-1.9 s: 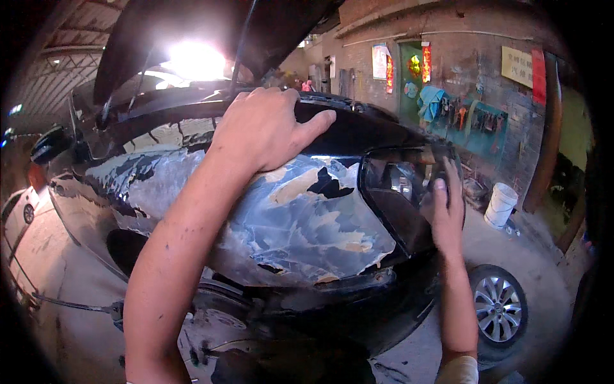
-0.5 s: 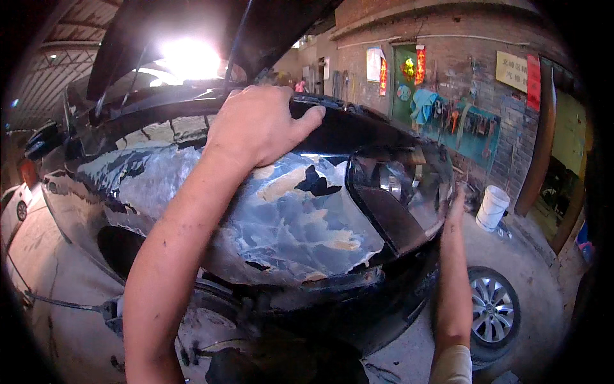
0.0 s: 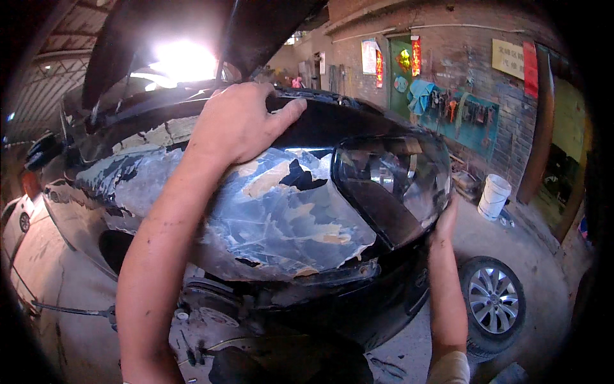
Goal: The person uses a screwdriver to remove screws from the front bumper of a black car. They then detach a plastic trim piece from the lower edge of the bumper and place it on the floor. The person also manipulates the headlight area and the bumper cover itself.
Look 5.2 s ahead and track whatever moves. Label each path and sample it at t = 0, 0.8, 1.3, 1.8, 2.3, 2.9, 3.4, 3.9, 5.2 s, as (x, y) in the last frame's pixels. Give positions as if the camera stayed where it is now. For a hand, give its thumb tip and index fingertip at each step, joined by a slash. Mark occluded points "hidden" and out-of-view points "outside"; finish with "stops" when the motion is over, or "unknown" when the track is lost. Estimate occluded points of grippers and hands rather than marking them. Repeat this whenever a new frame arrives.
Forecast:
car headlight assembly: (395, 186) (386, 186) (396, 187) (409, 196) (405, 191) (405, 191) (405, 191) (405, 191) (390, 184)
left hand: (301, 107)/(262, 101) (292, 103)/(266, 100) (267, 93)/(258, 88) (275, 93)/(259, 87) (267, 94)/(256, 90) (286, 104)/(267, 89) (286, 160)/(276, 109) (287, 162)/(276, 111) (287, 165)/(273, 114)
right hand: (453, 190)/(438, 180) (450, 199)/(435, 190) (438, 254)/(418, 236) (421, 283)/(407, 237) (407, 297)/(398, 243) (357, 289)/(387, 245) (323, 256)/(352, 195) (349, 274)/(369, 220) (364, 273)/(369, 232)

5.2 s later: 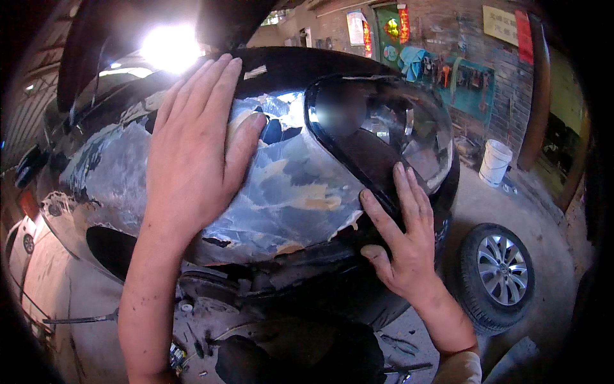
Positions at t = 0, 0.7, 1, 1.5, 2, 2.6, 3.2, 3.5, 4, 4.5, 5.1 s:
car headlight assembly: (386, 136) (402, 116) (391, 115) (400, 114) (373, 136) stops
left hand: (254, 120)/(233, 64) (257, 122)/(237, 63) (260, 121)/(237, 64) (262, 122)/(241, 63) (274, 205)/(248, 131) (212, 374)/(207, 368) (223, 382)/(221, 380) (229, 383)/(228, 381) (236, 383)/(236, 383) (236, 382)/(236, 381) (224, 371)/(223, 371)
right hand: (364, 246)/(365, 196) (312, 187)/(308, 114) (328, 205)/(325, 142) (319, 193)/(321, 126) (358, 222)/(361, 163) (338, 216)/(356, 134) (328, 213)/(343, 121) (330, 248)/(359, 155) (334, 326)/(350, 264) (341, 239)/(373, 152) (306, 243)/(332, 140)

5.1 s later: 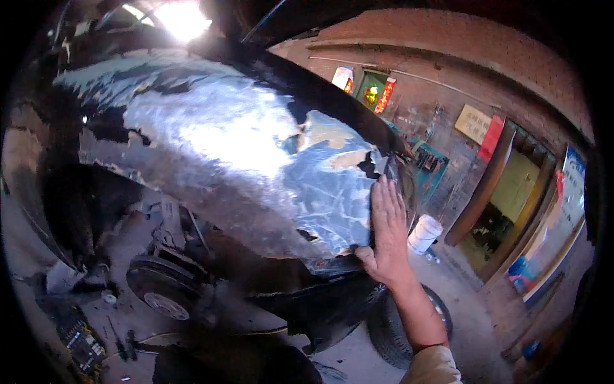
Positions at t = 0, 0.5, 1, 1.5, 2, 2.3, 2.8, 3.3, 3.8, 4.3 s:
car headlight assembly: (401, 184) (401, 184) (401, 184) (401, 184) (401, 184) (401, 184) (401, 184) (401, 184) (401, 184) (421, 201)
left hand: (153, 379)/(151, 379) (136, 361)/(134, 360) (191, 233)/(202, 226) (229, 188)/(239, 187) (242, 193)/(251, 191) (245, 194)/(252, 191) (240, 191)/(245, 187) (219, 317)/(232, 298) (372, 118)/(367, 91) (364, 109)/(348, 95)
right hand: (351, 250)/(378, 185) (362, 268)/(379, 222) (381, 129)/(375, 112) (367, 113)/(362, 119) (368, 114)/(363, 121) (370, 113)/(363, 122) (368, 113)/(364, 124) (370, 112)/(362, 120) (374, 113)/(362, 119) (384, 125)/(378, 116)

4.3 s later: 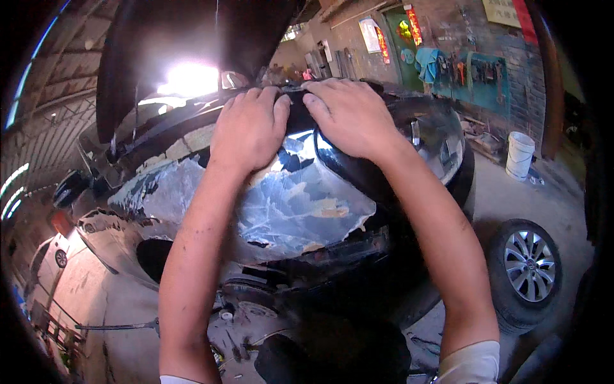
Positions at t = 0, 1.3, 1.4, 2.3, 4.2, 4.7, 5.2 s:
black plastic bumper bracket: hidden hidden hidden hidden outside outside (238, 339)
left hand: (282, 99)/(273, 93) (281, 103)/(273, 92) (282, 103)/(274, 93) (279, 102)/(273, 90) outside outside (258, 362)/(259, 353)
right hand: (310, 99)/(315, 87) (464, 170)/(452, 156) (464, 173)/(454, 159) (472, 158)/(468, 152) unknown

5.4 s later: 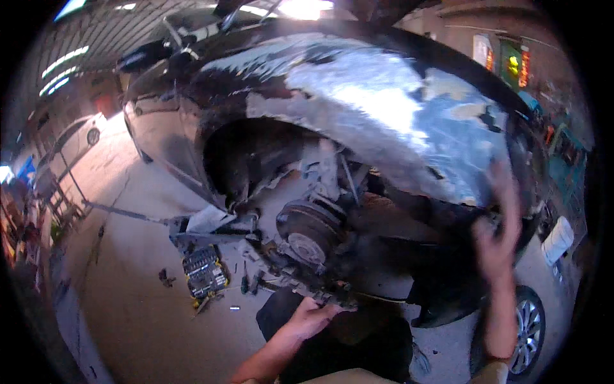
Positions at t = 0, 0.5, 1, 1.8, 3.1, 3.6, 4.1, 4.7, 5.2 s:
black plastic bumper bracket: (296, 280) (408, 246) (468, 239) (470, 223) (475, 236) (472, 233) (475, 228) (474, 221) (477, 217)
left hand: (341, 308)/(350, 294) (433, 303)/(441, 292) (423, 255)/(421, 239) (434, 222)/(427, 217) (428, 225)/(418, 207) (425, 222)/(419, 217) (429, 222)/(418, 201) (430, 216)/(416, 194) (435, 211)/(419, 195)
right hand: (481, 221)/(496, 176) (448, 307)/(461, 278) (512, 268)/(516, 249) (513, 249)/(516, 238) (509, 249)/(515, 240) (514, 239)/(505, 239) (514, 234)/(505, 238) (514, 232)/(506, 236) (515, 229)/(507, 232)

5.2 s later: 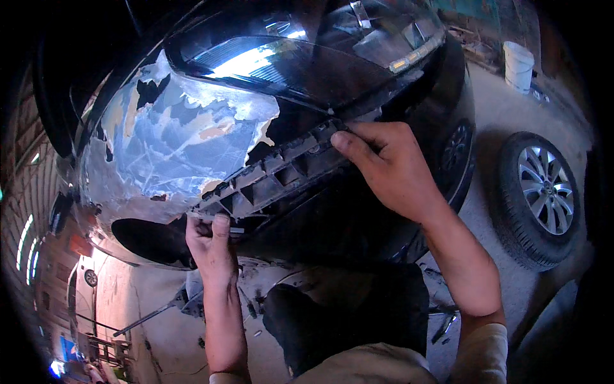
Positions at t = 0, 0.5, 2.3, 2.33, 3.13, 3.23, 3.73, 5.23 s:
black plastic bumper bracket: (271, 175) (275, 174) (279, 190) (280, 190) (277, 184) (277, 181) (274, 173) (277, 188)
left hand: (220, 213)/(213, 203) (218, 211)/(213, 205) (224, 220)/(214, 209) (223, 221)/(214, 209) (231, 220)/(220, 206) (229, 218)/(217, 206) (212, 218)/(204, 209) (220, 221)/(208, 205)
right hand: (337, 140)/(344, 145) (342, 151)/(356, 139) (344, 176)/(354, 155) (344, 175)/(354, 154) (347, 166)/(356, 148) (345, 162)/(355, 149) (345, 146)/(342, 133) (351, 178)/(356, 159)

